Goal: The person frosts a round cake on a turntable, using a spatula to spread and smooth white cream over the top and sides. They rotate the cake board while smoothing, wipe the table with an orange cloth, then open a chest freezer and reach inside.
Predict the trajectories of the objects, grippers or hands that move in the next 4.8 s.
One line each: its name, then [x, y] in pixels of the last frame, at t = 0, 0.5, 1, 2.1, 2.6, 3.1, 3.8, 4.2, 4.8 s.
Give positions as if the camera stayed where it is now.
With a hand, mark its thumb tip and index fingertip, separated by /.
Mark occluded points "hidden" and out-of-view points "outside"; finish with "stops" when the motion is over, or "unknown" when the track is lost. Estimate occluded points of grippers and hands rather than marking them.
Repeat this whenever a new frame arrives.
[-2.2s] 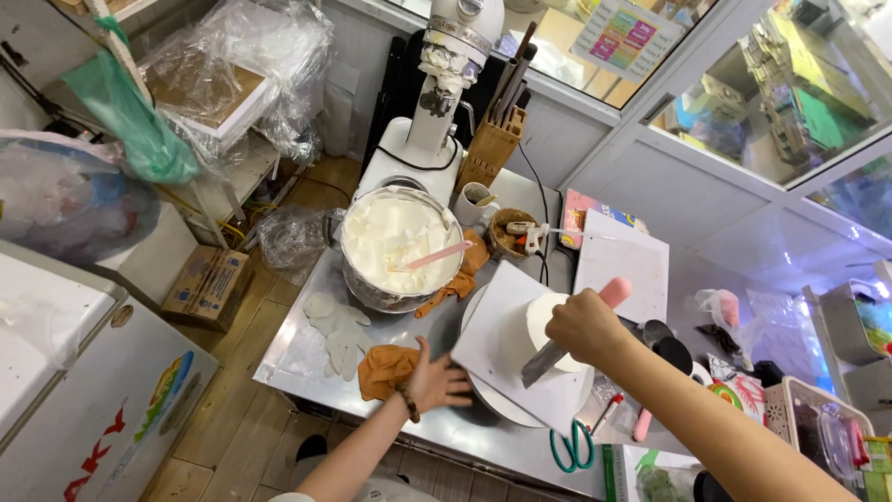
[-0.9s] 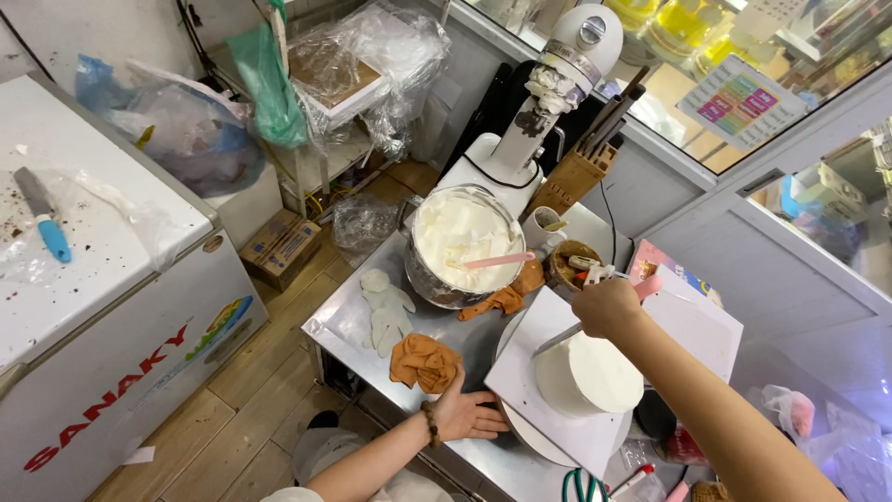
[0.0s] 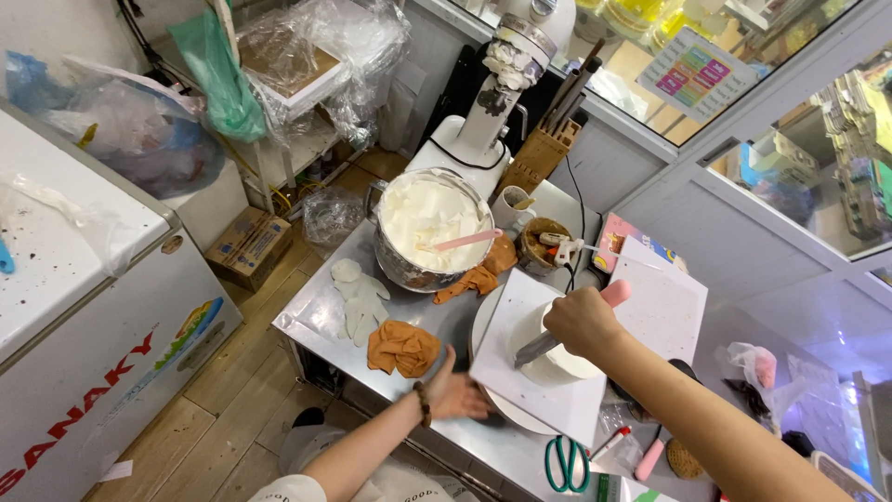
pink-handled metal icing spatula: [571, 325] [578, 337] [578, 335] [579, 341] [579, 346] [580, 346] [626, 361] [456, 285] [472, 352]
left hand: [444, 339]/[486, 369] [439, 331]/[480, 356] [443, 328]/[485, 355] [431, 314]/[469, 328] [415, 306]/[458, 314] [407, 311]/[447, 309] [429, 319]/[465, 340] [441, 341]/[457, 347] [419, 392]/[415, 358]
right hand: [575, 331]/[577, 332] [581, 339]/[584, 343] [578, 339]/[582, 342] [581, 347]/[583, 349] [580, 351]/[582, 353] [579, 349]/[581, 351] [628, 371]/[606, 353] [464, 318]/[460, 289] [475, 393]/[484, 359]

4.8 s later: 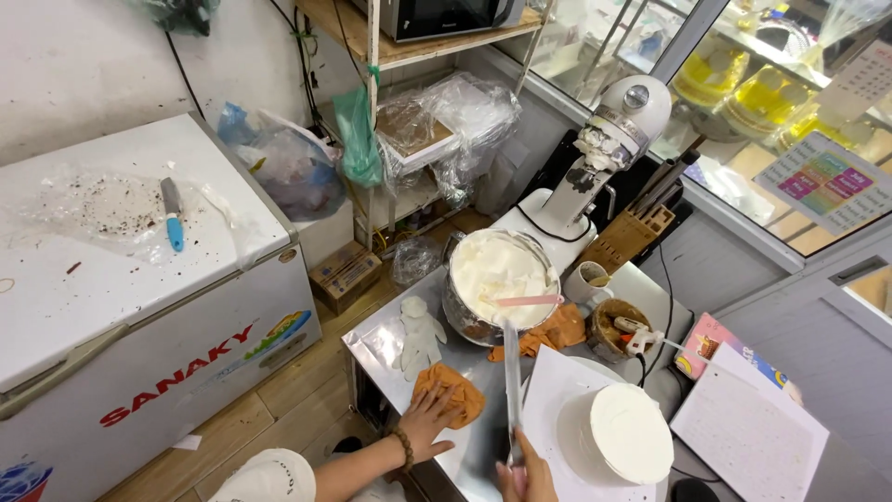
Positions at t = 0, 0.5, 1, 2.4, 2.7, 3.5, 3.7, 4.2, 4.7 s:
pink-handled metal icing spatula: [513, 411] [502, 363] [475, 446] [497, 444] stops
clear plastic scraper: hidden hidden hidden outside outside outside [701, 500] [664, 484] [653, 489]
crumpled orange cloth: [447, 395] [427, 383] [429, 370] [440, 380] stops
left hand: [455, 442]/[459, 407] [426, 416]/[430, 394] [412, 409]/[430, 387] [535, 452]/[519, 438] [531, 444]/[523, 438] [481, 396]/[500, 408] [486, 389]/[506, 403] [488, 439]/[521, 467] [497, 435]/[538, 468]
right hand: [509, 459]/[525, 425] [496, 389]/[504, 360] [458, 451]/[491, 444] outside outside outside outside/[729, 490] [688, 496]/[688, 481] [676, 497]/[675, 481]

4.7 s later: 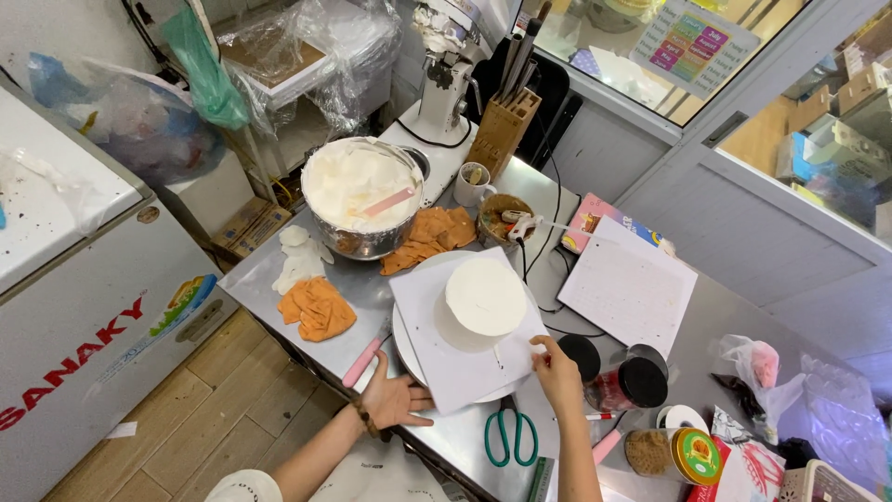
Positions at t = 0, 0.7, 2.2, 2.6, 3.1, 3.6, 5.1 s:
clear plastic scraper: [516, 354] [515, 360] [519, 361] [576, 349] [509, 356] [492, 363] [475, 366]
left hand: [370, 343]/[423, 364] [350, 326]/[402, 334] [367, 348]/[431, 361] [334, 321]/[392, 325] [352, 344]/[408, 361] [371, 345]/[422, 366] [360, 331]/[412, 347]
right hand: [535, 355]/[535, 342] [533, 361]/[533, 347] [529, 362]/[551, 337] [574, 376]/[585, 363] [513, 376]/[514, 362] [490, 390]/[492, 371] [469, 388]/[473, 374]

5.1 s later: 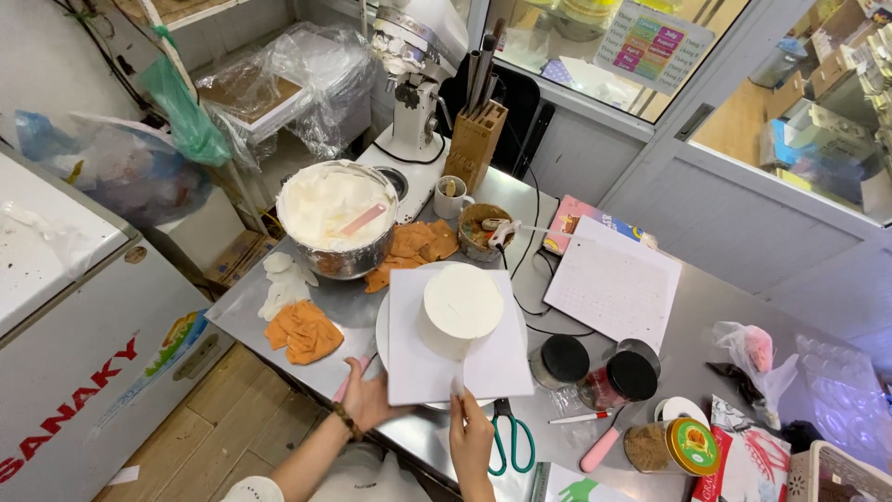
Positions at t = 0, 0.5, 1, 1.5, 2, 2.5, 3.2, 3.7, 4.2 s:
clear plastic scraper: [459, 376] [460, 376] [463, 376] [465, 373] [472, 372] [530, 375] [458, 266] [480, 284] [450, 275]
left hand: [345, 353]/[400, 365] [333, 339]/[388, 344] [334, 339]/[385, 345] [343, 336]/[395, 345] [354, 348]/[399, 367] [324, 351]/[387, 350] [328, 351]/[399, 378] [337, 320]/[392, 360] [351, 323]/[396, 378]
right hand: [454, 399]/[458, 385] [453, 398]/[457, 385] [459, 398]/[462, 388] [457, 397]/[462, 383] [464, 397]/[471, 381] [545, 404]/[547, 393] [481, 281]/[468, 264] [510, 309]/[497, 294] [449, 310]/[440, 284]

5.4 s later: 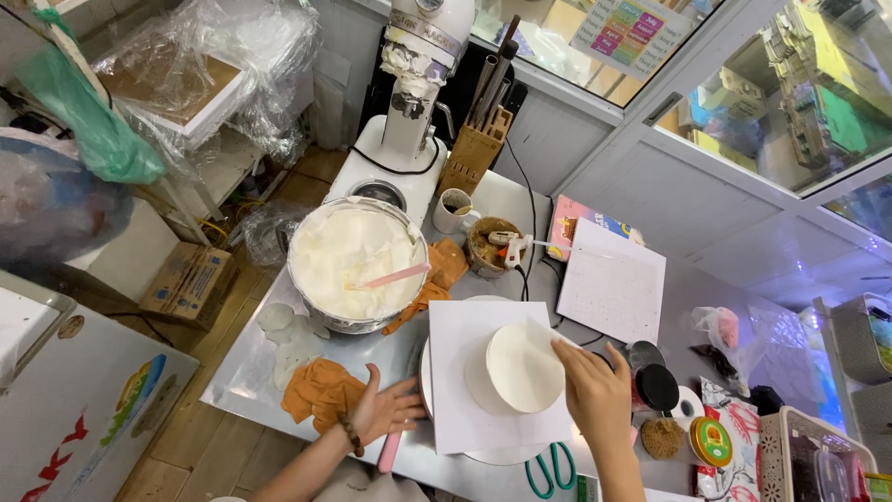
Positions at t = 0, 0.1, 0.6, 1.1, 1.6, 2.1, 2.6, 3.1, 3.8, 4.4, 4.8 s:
clear plastic scraper: [542, 344] [532, 337] [524, 329] [526, 332] [532, 332] [524, 331] [527, 341] [552, 395] [551, 385] [554, 385] [560, 382]
left hand: [366, 364]/[418, 381] [375, 368]/[423, 393] [367, 361]/[412, 377] [369, 363]/[416, 381] [370, 363]/[414, 381] [368, 362]/[415, 378] [373, 359]/[418, 377] [402, 390]/[448, 420] [378, 349]/[421, 365] [373, 344]/[429, 356] [375, 348]/[430, 368]
right hand: [564, 369]/[551, 346] [557, 360]/[542, 337] [555, 352]/[536, 330] [560, 356]/[538, 332] [563, 357]/[542, 333] [556, 357]/[536, 336] [564, 370]/[540, 345] [576, 398]/[581, 379] [568, 394]/[577, 382] [574, 396]/[585, 383] [579, 390]/[590, 376]

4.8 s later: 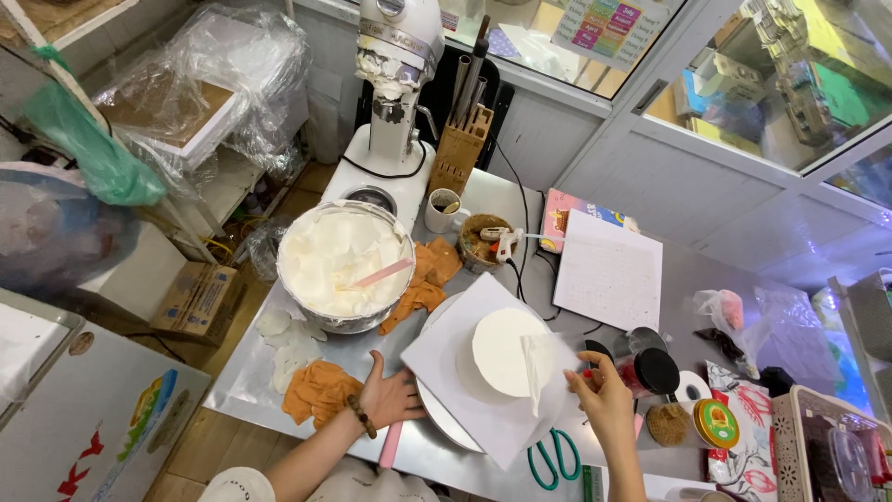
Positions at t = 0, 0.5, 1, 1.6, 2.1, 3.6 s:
clear plastic scraper: [549, 367] [510, 353] [609, 371] [513, 416] [509, 420] [501, 418]
left hand: [369, 345]/[426, 363] [375, 354]/[420, 361] [366, 344]/[405, 354] [370, 353]/[421, 372] [378, 355]/[431, 375] [379, 355]/[432, 384]
right hand: [567, 373]/[579, 358] [530, 351]/[536, 333] [623, 392]/[633, 378] [511, 446]/[519, 425] [501, 446]/[511, 426] [489, 439]/[499, 422]

